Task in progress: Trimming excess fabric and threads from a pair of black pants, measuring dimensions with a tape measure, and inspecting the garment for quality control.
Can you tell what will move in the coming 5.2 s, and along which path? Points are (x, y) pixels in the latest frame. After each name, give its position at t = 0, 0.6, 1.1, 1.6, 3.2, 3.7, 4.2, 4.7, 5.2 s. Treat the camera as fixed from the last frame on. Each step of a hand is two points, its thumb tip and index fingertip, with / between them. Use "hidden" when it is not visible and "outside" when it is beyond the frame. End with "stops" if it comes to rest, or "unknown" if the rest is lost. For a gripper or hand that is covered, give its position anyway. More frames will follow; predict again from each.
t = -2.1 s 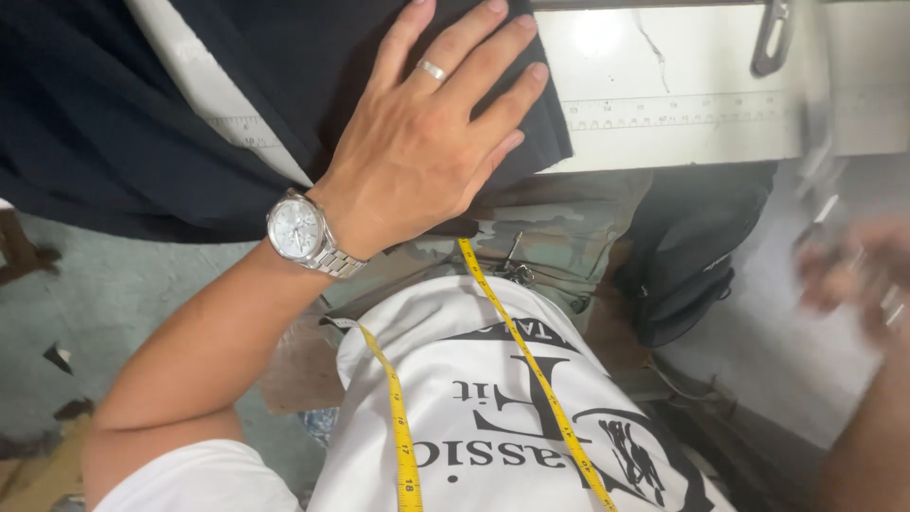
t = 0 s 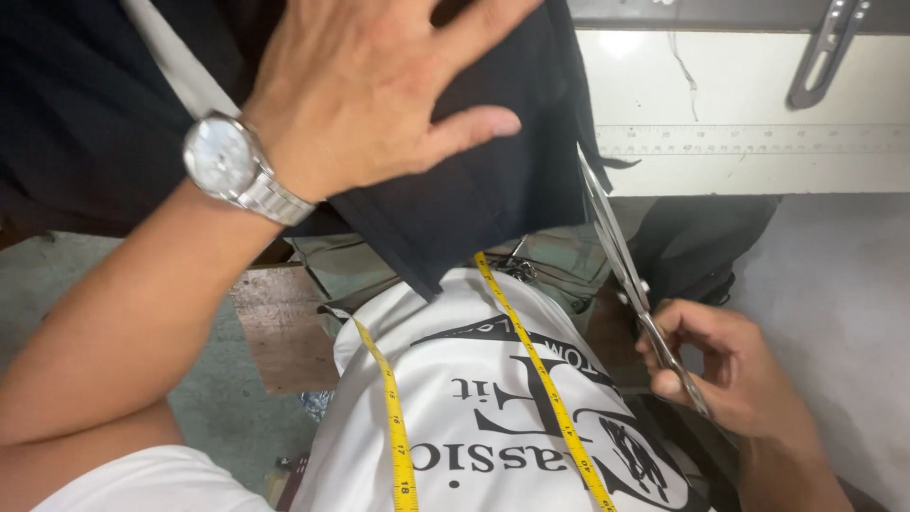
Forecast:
black pants: hidden (476, 149) hidden hidden (455, 128) (455, 137) (433, 96) (264, 116) (264, 120)
large silver tailor's shears: (631, 282) (625, 283) (631, 277) (624, 270) (618, 274) (610, 265) (609, 262) (598, 242) (592, 235)
right hand: (649, 380)/(647, 359) (623, 373)/(638, 346) (626, 368)/(641, 346) (621, 362)/(638, 346) (615, 369)/(635, 356) (607, 362)/(629, 349) (618, 366)/(630, 350) (590, 339)/(612, 324) (584, 337)/(604, 317)

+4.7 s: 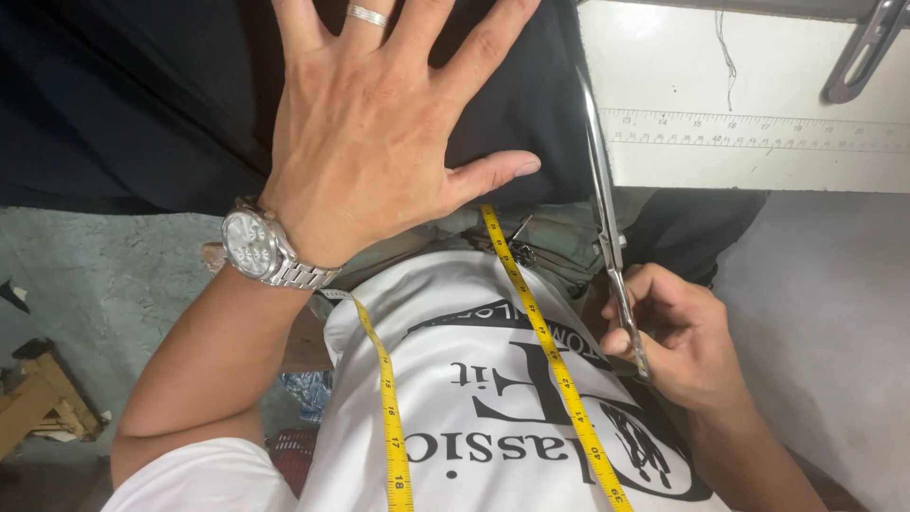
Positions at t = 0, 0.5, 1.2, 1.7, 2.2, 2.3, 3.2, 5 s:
black pants: (270, 92) (271, 97) (234, 99) (205, 67) (207, 65) (204, 68) (176, 55) hidden
large silver tailor's shears: (610, 239) (605, 232) (608, 230) (601, 218) (589, 211) (586, 206) (587, 214) (862, 32)
left hand: (539, 160)/outside (535, 155)/(527, 4) (514, 114)/outside (503, 104)/outside (508, 143)/outside (510, 151)/outside (494, 105)/outside unknown
right hand: (599, 337)/(619, 322) (594, 335)/(613, 314) (597, 329)/(621, 308) (592, 318)/(619, 298) (577, 310)/(608, 291) (571, 307)/(603, 286) (570, 312)/(596, 300) (788, 146)/(766, 151)

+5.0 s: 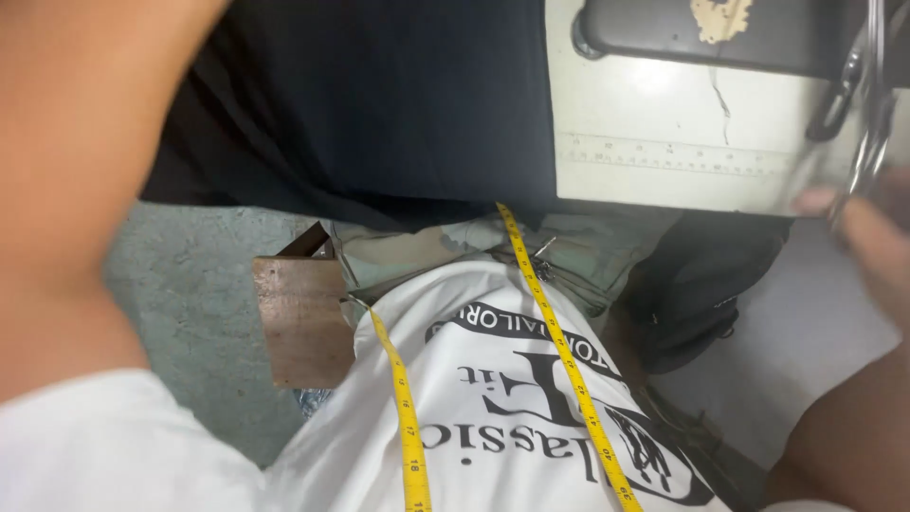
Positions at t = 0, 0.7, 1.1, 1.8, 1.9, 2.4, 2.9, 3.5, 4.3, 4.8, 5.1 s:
black pants: hidden hidden (432, 118) (396, 62) (397, 46) (404, 63) (420, 87) (434, 112) (386, 111) (444, 131) (445, 129)
small metal thread snips: hidden hidden hidden hidden hidden (840, 108) (808, 145) (602, 236) (560, 260) (592, 264) (597, 273)
right hand: (802, 202)/(782, 206) (601, 236)/(582, 213) (570, 220)/(560, 215) (790, 104)/(801, 118) (803, 72)/(822, 82) (813, 98)/(844, 94) (784, 167)/(830, 154) (547, 230)/(552, 205) (510, 252)/(509, 235) (548, 249)/(543, 230) (555, 252)/(550, 235)

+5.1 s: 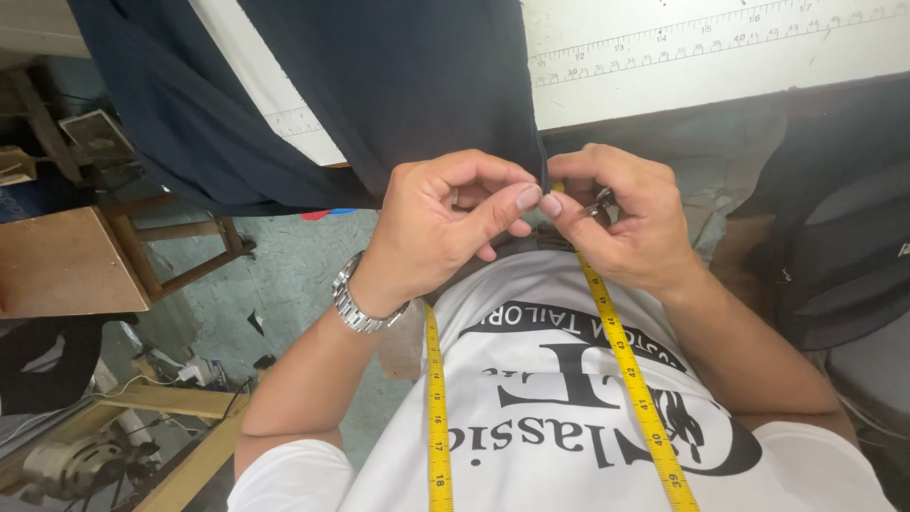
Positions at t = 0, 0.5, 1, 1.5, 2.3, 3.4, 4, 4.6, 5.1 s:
black pants: (384, 85) (390, 82) (386, 81) (385, 86) (415, 73) (424, 55) (429, 50) (428, 54) (431, 57)
small metal thread snips: (603, 205) (596, 217) (634, 182) (610, 217) (634, 214) (621, 196) (613, 196) stops
left hand: (528, 199)/(535, 187) (539, 190)/(535, 187) (539, 187)/(544, 182) (541, 187)/(538, 184) (587, 166)/(576, 177) (597, 159)/(578, 177) (600, 157)/(586, 171) stops
right hand: (548, 190)/(540, 173) (555, 197)/(554, 172) (583, 177)/(576, 156) (555, 180)/(550, 178) (620, 219)/(606, 204) (602, 209)/(602, 150) (616, 205)/(588, 201) stops

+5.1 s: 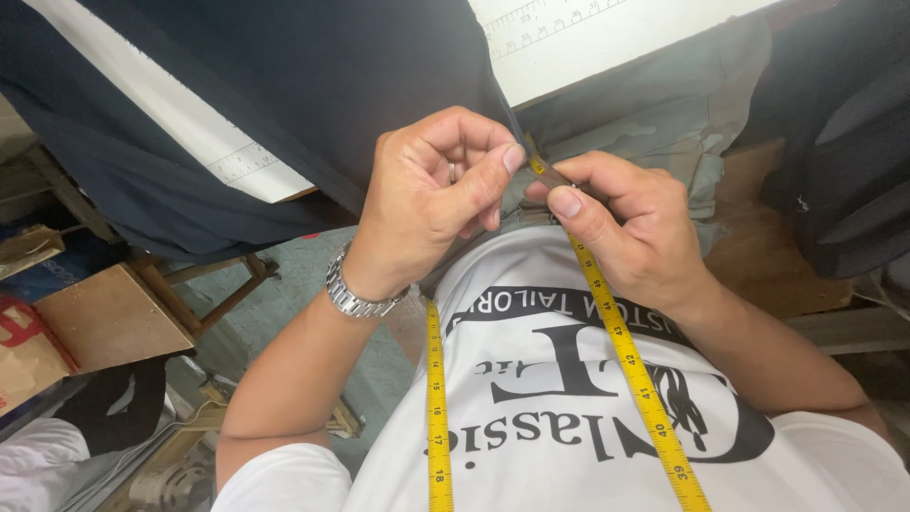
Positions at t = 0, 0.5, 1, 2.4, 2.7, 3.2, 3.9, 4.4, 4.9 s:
black pants: (313, 92) (318, 92) (322, 93) (329, 96) (330, 99) (330, 101) (281, 54) (337, 9) outside
small metal thread snips: (556, 179) (557, 179) (557, 180) (554, 179) (551, 179) (551, 179) (606, 135) (625, 147) (701, 76)
left hand: (521, 153)/(514, 167) (523, 155)/(515, 169) (526, 156)/(517, 170) (517, 154)/(515, 171) (518, 155)/(516, 171) (512, 158)/(510, 172) (505, 114)/(509, 111) (554, 94)/(562, 95) outside
right hand: (558, 193)/(535, 189) (559, 193)/(535, 187) (562, 193)/(536, 190) (560, 191)/(539, 190) (558, 192)/(535, 190) (560, 191)/(537, 188) (596, 161)/(606, 99) (619, 160)/(619, 132) (728, 83)/(657, 111)

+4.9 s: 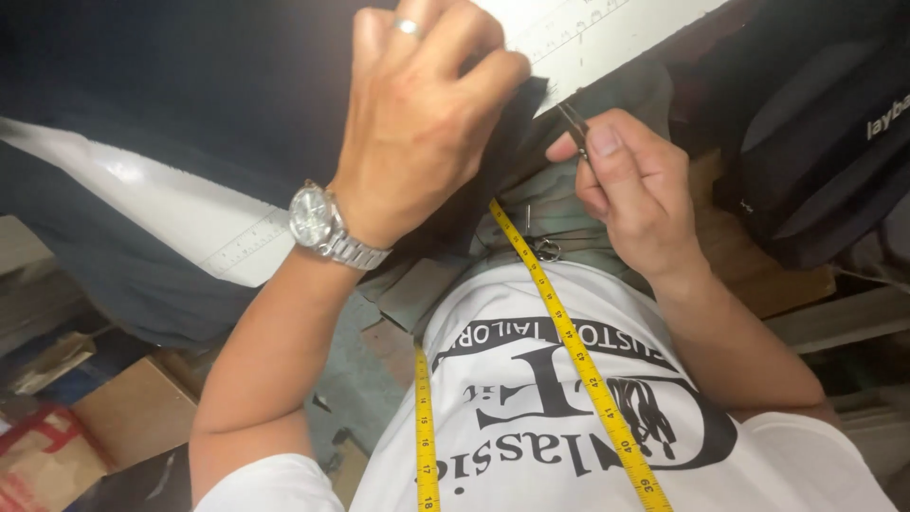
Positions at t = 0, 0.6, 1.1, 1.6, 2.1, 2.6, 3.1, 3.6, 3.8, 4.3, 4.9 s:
black pants: (263, 107) (268, 103) (266, 105) (256, 104) (263, 115) (284, 118) (279, 133) (281, 139) (285, 140) (280, 145) (286, 150)
small metal thread snips: (577, 129) (552, 130) (552, 131) (536, 133) (531, 141) (553, 151) (554, 150) (551, 157) (550, 158) (549, 159) (547, 167)
left hand: (499, 63)/(502, 81) (494, 76)/(501, 90) (494, 76)/(502, 87) (481, 104)/(470, 90) (503, 116)/(499, 137) (521, 136)/(518, 147) (522, 144)/(518, 154) (520, 152)/(514, 164) (517, 155)/(513, 166) (518, 161)/(513, 173) (518, 172)/(513, 182)
right hand: (595, 133)/(555, 159) (576, 134)/(539, 162) (574, 137)/(540, 164) (555, 138)/(528, 160) (541, 159)/(534, 150) (565, 171)/(555, 165) (563, 168)/(559, 166) (564, 171)/(557, 176) (562, 174)/(559, 176) (557, 174)/(554, 176) (557, 178)/(557, 184)

